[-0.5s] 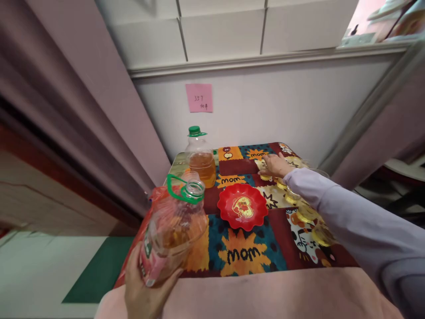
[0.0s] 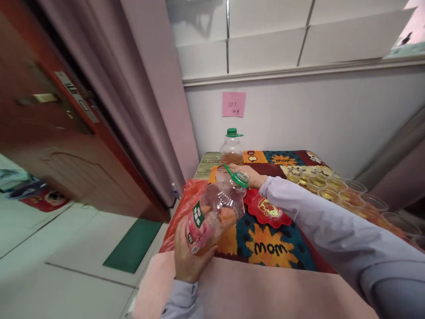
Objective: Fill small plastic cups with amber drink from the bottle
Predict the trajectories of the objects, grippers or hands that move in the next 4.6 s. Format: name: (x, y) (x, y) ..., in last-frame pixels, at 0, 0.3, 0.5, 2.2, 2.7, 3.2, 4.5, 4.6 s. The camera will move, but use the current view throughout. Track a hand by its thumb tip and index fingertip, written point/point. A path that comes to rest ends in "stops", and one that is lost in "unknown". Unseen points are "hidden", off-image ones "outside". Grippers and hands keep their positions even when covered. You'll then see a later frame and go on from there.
open bottle with pink label: (212, 215) (215, 214) (214, 214) (216, 213) (222, 214) (230, 210) (219, 210) (220, 210)
small clear plastic cup: hidden hidden hidden (257, 194) (268, 198) stops
left hand: (212, 243)/(185, 220) (213, 245)/(186, 222) (213, 244)/(185, 222) (218, 242)/(191, 218) (182, 232)/(180, 218) unknown

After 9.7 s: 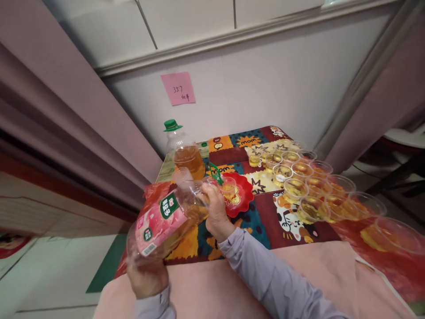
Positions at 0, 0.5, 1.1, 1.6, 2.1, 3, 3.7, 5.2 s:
open bottle with pink label: (171, 218) (156, 230) (157, 225) (160, 221) (161, 224) (161, 220) (166, 224) (170, 224)
small clear plastic cup: (229, 190) (229, 190) (226, 192) (229, 181) (256, 162) (258, 165) stops
right hand: (203, 185)/(203, 188) (152, 224)/(166, 194) (225, 194)/(225, 174) (226, 181)/(228, 165) (253, 167)/(257, 151) (200, 173)/(201, 166) (183, 181)/(185, 182) (226, 192)/(229, 173)

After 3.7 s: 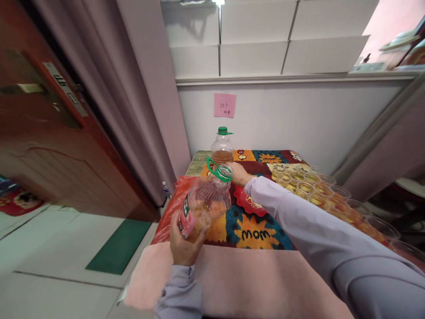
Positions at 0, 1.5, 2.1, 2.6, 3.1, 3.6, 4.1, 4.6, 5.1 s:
open bottle with pink label: (203, 206) (207, 205) (219, 202) (217, 201) (217, 199) (214, 200) (209, 201) (210, 199) (213, 198)
left hand: (202, 227)/(178, 212) (206, 225)/(182, 209) (208, 229)/(181, 209) (186, 215)/(183, 203) unknown
right hand: (221, 173)/(222, 175) (254, 192)/(258, 177) (238, 182)/(235, 176) (242, 178)/(240, 178) (245, 177)/(239, 181) stops

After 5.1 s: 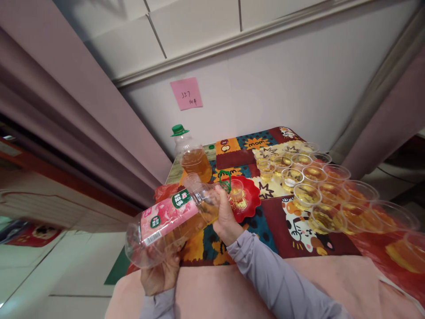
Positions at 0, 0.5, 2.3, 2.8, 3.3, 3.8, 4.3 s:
open bottle with pink label: (173, 222) (172, 223) (176, 222) (162, 236) (169, 228) (167, 226) (167, 224)
small clear plastic cup: (236, 191) (236, 191) (236, 191) (236, 191) (236, 192) (237, 188) (266, 169)
right hand: (216, 184)/(210, 189) (216, 184)/(209, 189) (208, 187)/(209, 191) (157, 237)/(174, 201) (230, 194)/(228, 177) (232, 194)/(228, 176) (264, 180)/(263, 162)

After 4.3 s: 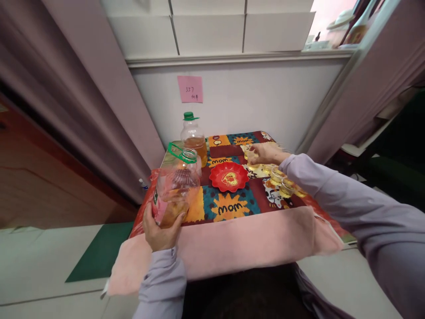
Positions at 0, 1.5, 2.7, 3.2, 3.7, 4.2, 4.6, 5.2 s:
open bottle with pink label: (175, 191) (175, 194) (180, 193) (180, 193) (181, 195) (181, 194) (181, 193) (188, 189)
left hand: (183, 210)/(148, 203) (179, 213)/(146, 207) (183, 213)/(150, 204) (184, 212)/(150, 202) (183, 212)/(151, 202) (182, 214)/(150, 204) (183, 212)/(151, 202) (189, 214)/(159, 203)
right hand: (251, 162)/(250, 150) (197, 166)/(195, 167) (229, 177)/(228, 169) (242, 181)/(247, 175) (239, 177)/(247, 168) (222, 176)/(226, 161) (222, 177)/(226, 162) (207, 168)/(200, 163)

